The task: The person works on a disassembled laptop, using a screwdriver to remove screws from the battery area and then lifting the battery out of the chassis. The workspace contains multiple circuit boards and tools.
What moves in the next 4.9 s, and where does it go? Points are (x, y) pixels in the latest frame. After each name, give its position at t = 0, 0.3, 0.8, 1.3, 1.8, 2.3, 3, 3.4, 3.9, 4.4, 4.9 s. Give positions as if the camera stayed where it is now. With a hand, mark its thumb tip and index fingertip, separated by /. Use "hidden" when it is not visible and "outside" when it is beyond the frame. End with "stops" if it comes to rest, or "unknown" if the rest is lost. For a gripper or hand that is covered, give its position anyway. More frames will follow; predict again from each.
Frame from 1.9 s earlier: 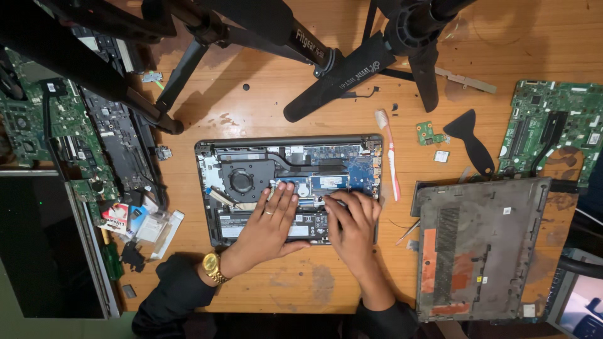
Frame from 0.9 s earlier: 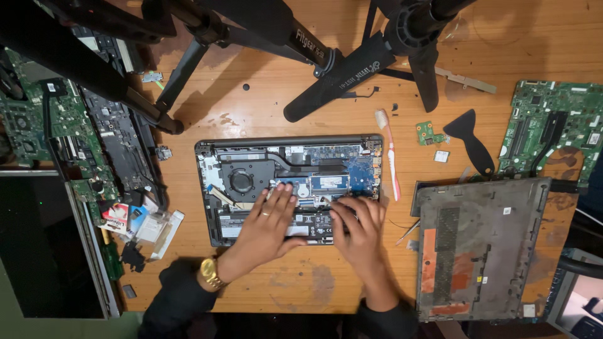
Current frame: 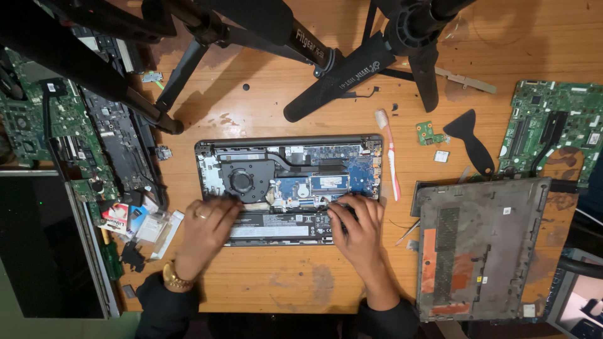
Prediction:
left hand: (230, 216)/(237, 204) (246, 217)/(244, 206) (266, 215)/(262, 201) (282, 208)/(283, 188) (212, 177)/(216, 174) stops
right hand: (331, 211)/(332, 206) (331, 211)/(332, 207) (345, 208)/(351, 200) (368, 254)/(354, 202) (265, 236)/(273, 199) (233, 245)/(246, 198) (234, 231)/(248, 183) (231, 224)/(248, 180) (228, 227)/(248, 187) (232, 215)/(251, 183) (239, 227)/(252, 214)

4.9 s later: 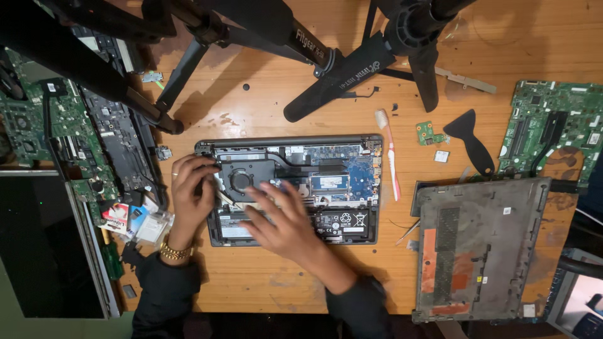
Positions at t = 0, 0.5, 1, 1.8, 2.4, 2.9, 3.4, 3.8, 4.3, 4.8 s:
left hand: (208, 179)/(215, 171) (218, 187)/(219, 184) (282, 206)/(292, 195) (291, 209)/(296, 198) (300, 226)/(298, 202) stops
right hand: (239, 227)/(252, 213) (313, 213)/(315, 198) (313, 212)/(311, 201) (310, 219)/(313, 207) (316, 213)/(313, 204) (314, 209)/(313, 202) (312, 207)/(313, 199) (315, 215)/(311, 204) (312, 211)/(310, 203) (311, 213)/(310, 201)

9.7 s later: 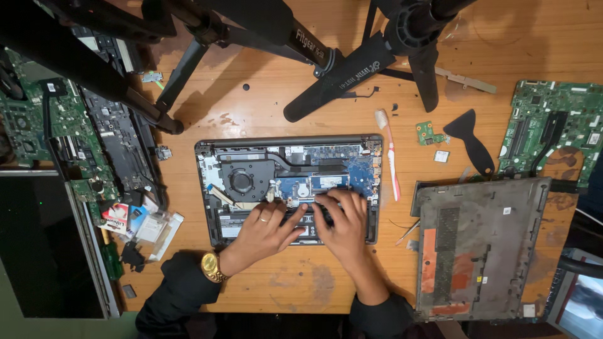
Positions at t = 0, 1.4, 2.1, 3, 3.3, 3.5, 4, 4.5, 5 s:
left hand: (301, 230)/(303, 204) (303, 230)/(304, 203) (303, 228)/(299, 204) (302, 227)/(297, 204) (302, 226)/(297, 206) (296, 222)/(299, 206) (290, 207)/(301, 197) (294, 206)/(299, 196) (294, 205)/(299, 196)
right hand: (314, 205)/(319, 197) (313, 206)/(319, 196) (320, 215)/(314, 204) (309, 219)/(312, 205) (310, 218)/(312, 207) (318, 214)/(317, 205) stops

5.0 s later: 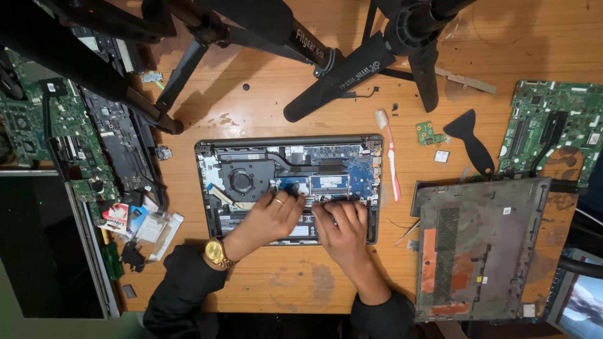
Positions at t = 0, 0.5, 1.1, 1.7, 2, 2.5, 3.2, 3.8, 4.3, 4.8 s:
right hand: (316, 212)/(316, 204) (314, 214)/(314, 207) (314, 213)/(312, 204) (312, 218)/(317, 210) (312, 218)/(317, 212) (310, 221)/(313, 216) (324, 233)/(324, 234) (313, 215)/(325, 198) (324, 221)/(325, 220) (360, 246)/(366, 246)

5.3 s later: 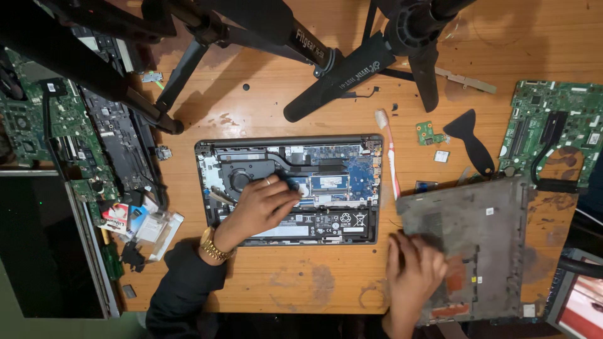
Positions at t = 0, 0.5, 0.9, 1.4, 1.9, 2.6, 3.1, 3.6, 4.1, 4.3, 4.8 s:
gray laptop bottom cover: (465, 249) (491, 254) (511, 247) (515, 246) (513, 257) (505, 251) stops
screwdriver with stars-and-stripes handle: hidden hidden hidden hidden (460, 229) (425, 260) (393, 288) (429, 279) (413, 257) stops
left hand: (295, 202)/(297, 196) (295, 202)/(297, 197) (295, 201)/(298, 197) (295, 202)/(298, 197) (320, 231)/(332, 224) (413, 302)/(414, 295) (348, 332)/(353, 327) (352, 241)/(364, 232) (366, 220)/(376, 219) (367, 220)/(375, 219) (373, 222)/(374, 219)
right hand: (393, 243)/(402, 237) (436, 249)/(447, 243) (453, 237)/(461, 235) (447, 248)/(471, 241) (473, 296)/(487, 284) (448, 271)/(465, 264) (391, 269)/(396, 253) (398, 261)/(407, 249) (389, 240)/(394, 229) (382, 231)/(382, 218) (384, 227)/(385, 223)

